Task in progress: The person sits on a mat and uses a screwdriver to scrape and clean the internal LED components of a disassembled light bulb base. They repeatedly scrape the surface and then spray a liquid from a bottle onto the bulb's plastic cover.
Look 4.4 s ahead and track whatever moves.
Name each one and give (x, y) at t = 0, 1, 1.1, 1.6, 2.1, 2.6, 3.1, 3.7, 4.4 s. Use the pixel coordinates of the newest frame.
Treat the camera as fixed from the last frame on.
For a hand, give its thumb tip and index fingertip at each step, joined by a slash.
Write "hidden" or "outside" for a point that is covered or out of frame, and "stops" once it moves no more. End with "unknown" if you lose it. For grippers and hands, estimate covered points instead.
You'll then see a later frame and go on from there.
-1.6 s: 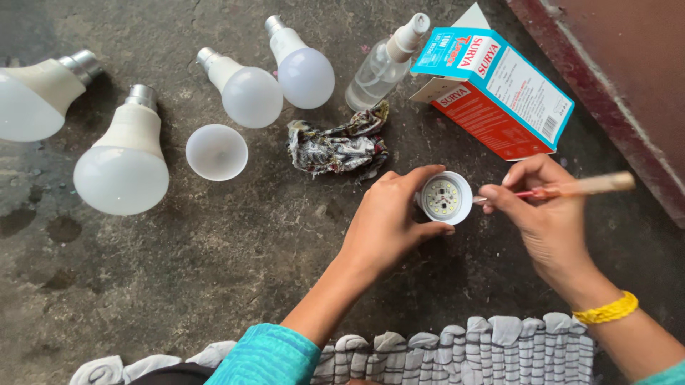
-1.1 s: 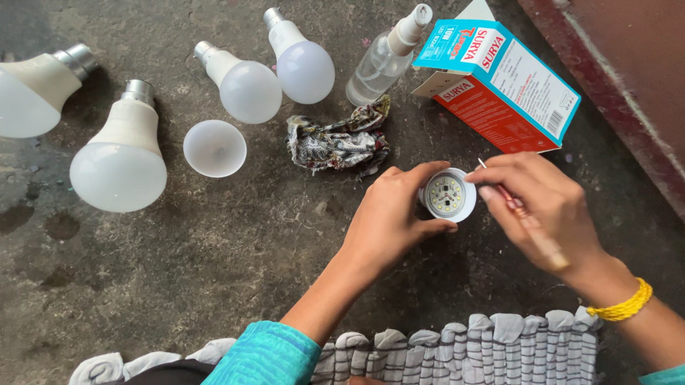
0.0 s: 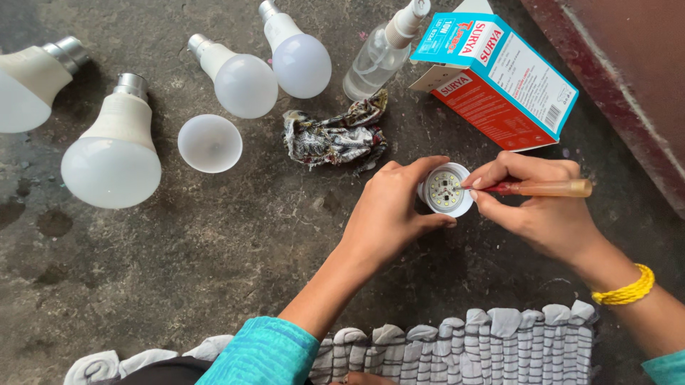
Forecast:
orange and red screwdriver: (530, 188) (530, 191) (526, 193) (530, 194) (545, 188) (537, 184) (531, 185) (534, 199) (541, 195)
right hand: (476, 192)/(479, 185) (470, 189)/(485, 188) (469, 188)/(487, 188) (470, 180)/(491, 191) (485, 179)/(500, 175) (475, 182)/(488, 184) (472, 186)/(484, 183) (466, 184)/(488, 192) (476, 179)/(495, 177)

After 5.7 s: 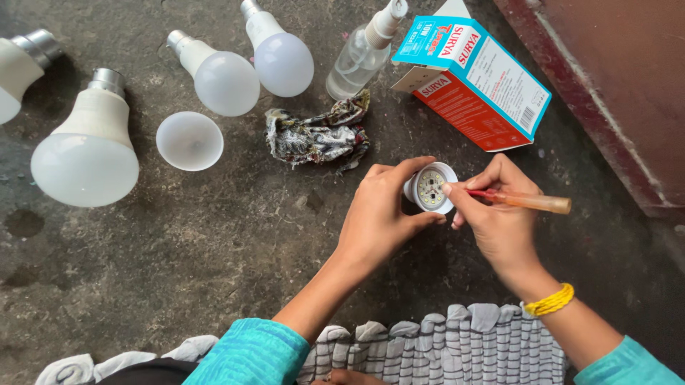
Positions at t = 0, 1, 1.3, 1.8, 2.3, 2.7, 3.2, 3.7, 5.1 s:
white bulb base with exposed LED board: (432, 188) (433, 187) (436, 188) (486, 179) (572, 192) (567, 190) stops
orange and red screwdriver: (512, 199) (526, 199) (523, 202) (576, 199) (649, 221) (637, 220) (629, 216) (628, 213) (617, 216)
left hand: (440, 222)/(430, 159) (441, 222)/(430, 162) (442, 225)/(435, 161) (483, 218)/(489, 152) (562, 223)/(584, 171) (563, 220)/(575, 173) (568, 215)/(573, 171) (563, 215)/(568, 172) (571, 218)/(566, 170)
right hand: (449, 185)/(476, 189) (468, 190)/(486, 192) (467, 194)/(485, 195) (515, 189)/(537, 187) (592, 207)/(615, 207) (582, 205)/(602, 207) (581, 200)/(600, 205) (581, 198)/(601, 205) (570, 193)/(591, 206)

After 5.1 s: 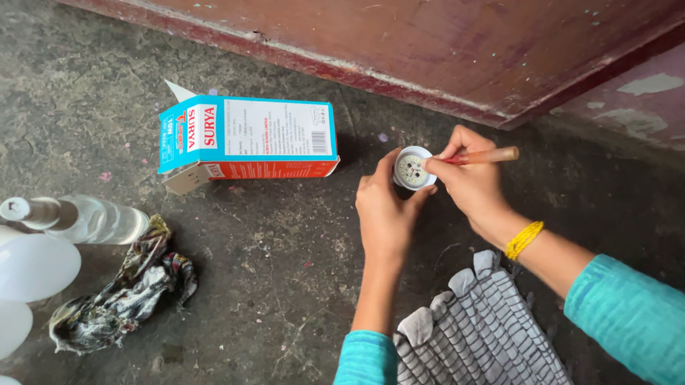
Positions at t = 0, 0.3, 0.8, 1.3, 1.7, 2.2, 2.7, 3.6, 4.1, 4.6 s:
white bulb base with exposed LED board: (413, 169) (412, 165) (398, 182) (304, 246) (304, 261) (305, 257) (292, 277) (269, 292) (276, 272) (303, 242)
orange and red screwdriver: (475, 157) (475, 160) (485, 167) (361, 256) (360, 278) (359, 270) (375, 249) (347, 252) (365, 223) (404, 199)
left hand: (434, 192)/(400, 152) (431, 187)/(396, 148) (421, 205)/(380, 162) (342, 272)/(283, 216) (339, 287)/(285, 232) (337, 281)/(285, 226) (326, 305)/(269, 247) (310, 314)/(241, 263) (308, 292)/(252, 247) (334, 264)/(288, 215)
right hand: (426, 161)/(449, 163) (425, 159)/(446, 162) (435, 152)/(455, 151) (321, 232)/(319, 222) (335, 257)/(320, 247) (330, 242)/(328, 233) (311, 249)/(320, 230) (293, 257)/(290, 256) (316, 217)/(297, 224) (351, 195)/(336, 200)

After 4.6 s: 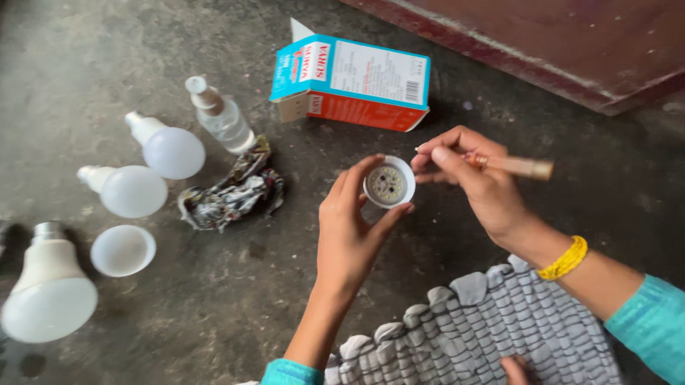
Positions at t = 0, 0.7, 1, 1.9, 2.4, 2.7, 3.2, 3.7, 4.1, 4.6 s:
white bulb base with exposed LED board: (389, 182) (502, 131) stops
orange and red screwdriver: (492, 161) (605, 126) (588, 126) (572, 122) (562, 122) (562, 122) (570, 103) (576, 112) (568, 112) (556, 106)
left hand: (411, 207)/(381, 154) (515, 161)/(492, 107) (513, 164)/(492, 114) (520, 160)/(495, 114) (518, 160)/(496, 117) (519, 160)/(499, 115) (517, 155)/(497, 113) (516, 157)/(495, 113) stops
right hand: (440, 149)/(424, 153) (544, 125)/(554, 124) (534, 129)/(544, 128) (529, 130)/(537, 127) (527, 132)/(529, 126) (521, 133)/(534, 127) (516, 123)/(535, 122) (517, 127)/(534, 126) (519, 133)/(527, 130) (514, 129)/(532, 121)

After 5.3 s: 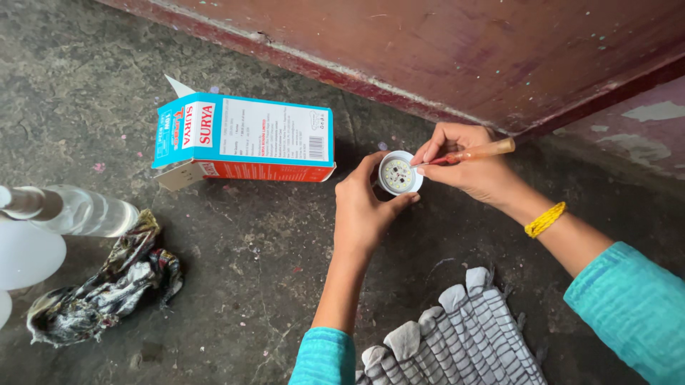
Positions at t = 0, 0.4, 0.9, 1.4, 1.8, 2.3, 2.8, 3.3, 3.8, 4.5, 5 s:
orange and red screwdriver: (468, 154) (458, 152) (457, 154) (453, 158) (458, 156) (483, 169) (465, 156) (464, 158) (464, 158) (452, 157) (460, 168)
right hand: (423, 168)/(433, 161) (414, 169)/(425, 164) (417, 170)/(426, 167) (416, 172)/(427, 168) (412, 165)/(427, 166) (441, 161)/(442, 157) (433, 164)/(450, 156) (433, 164)/(453, 159) (434, 165)/(453, 160) (419, 160)/(436, 160) (425, 163)/(444, 164)

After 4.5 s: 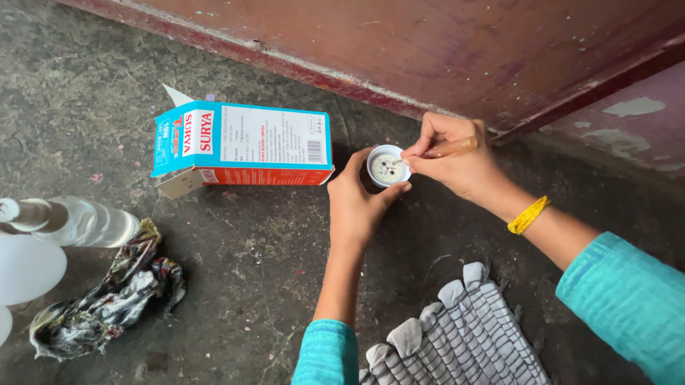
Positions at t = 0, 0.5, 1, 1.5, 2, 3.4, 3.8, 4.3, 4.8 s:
white bulb base with exposed LED board: (387, 167) (390, 168) (386, 177) (305, 245) outside outside outside outside outside
orange and red screwdriver: (441, 151) (448, 161) (462, 157) (309, 255) outside outside (142, 347) (157, 359) (172, 371)
left hand: (407, 187)/(376, 152) (410, 185)/(378, 151) (407, 197)/(374, 158) (341, 270)/(295, 210) outside/(142, 348) outside outside outside outside
right hand: (408, 155)/(425, 154) (414, 157)/(433, 158) (432, 144)/(447, 142) (319, 232)/(318, 221) (232, 380)/(205, 374) (147, 338)/(173, 321) (222, 290)/(196, 264) (240, 264)/(200, 234) (143, 263)/(144, 208)

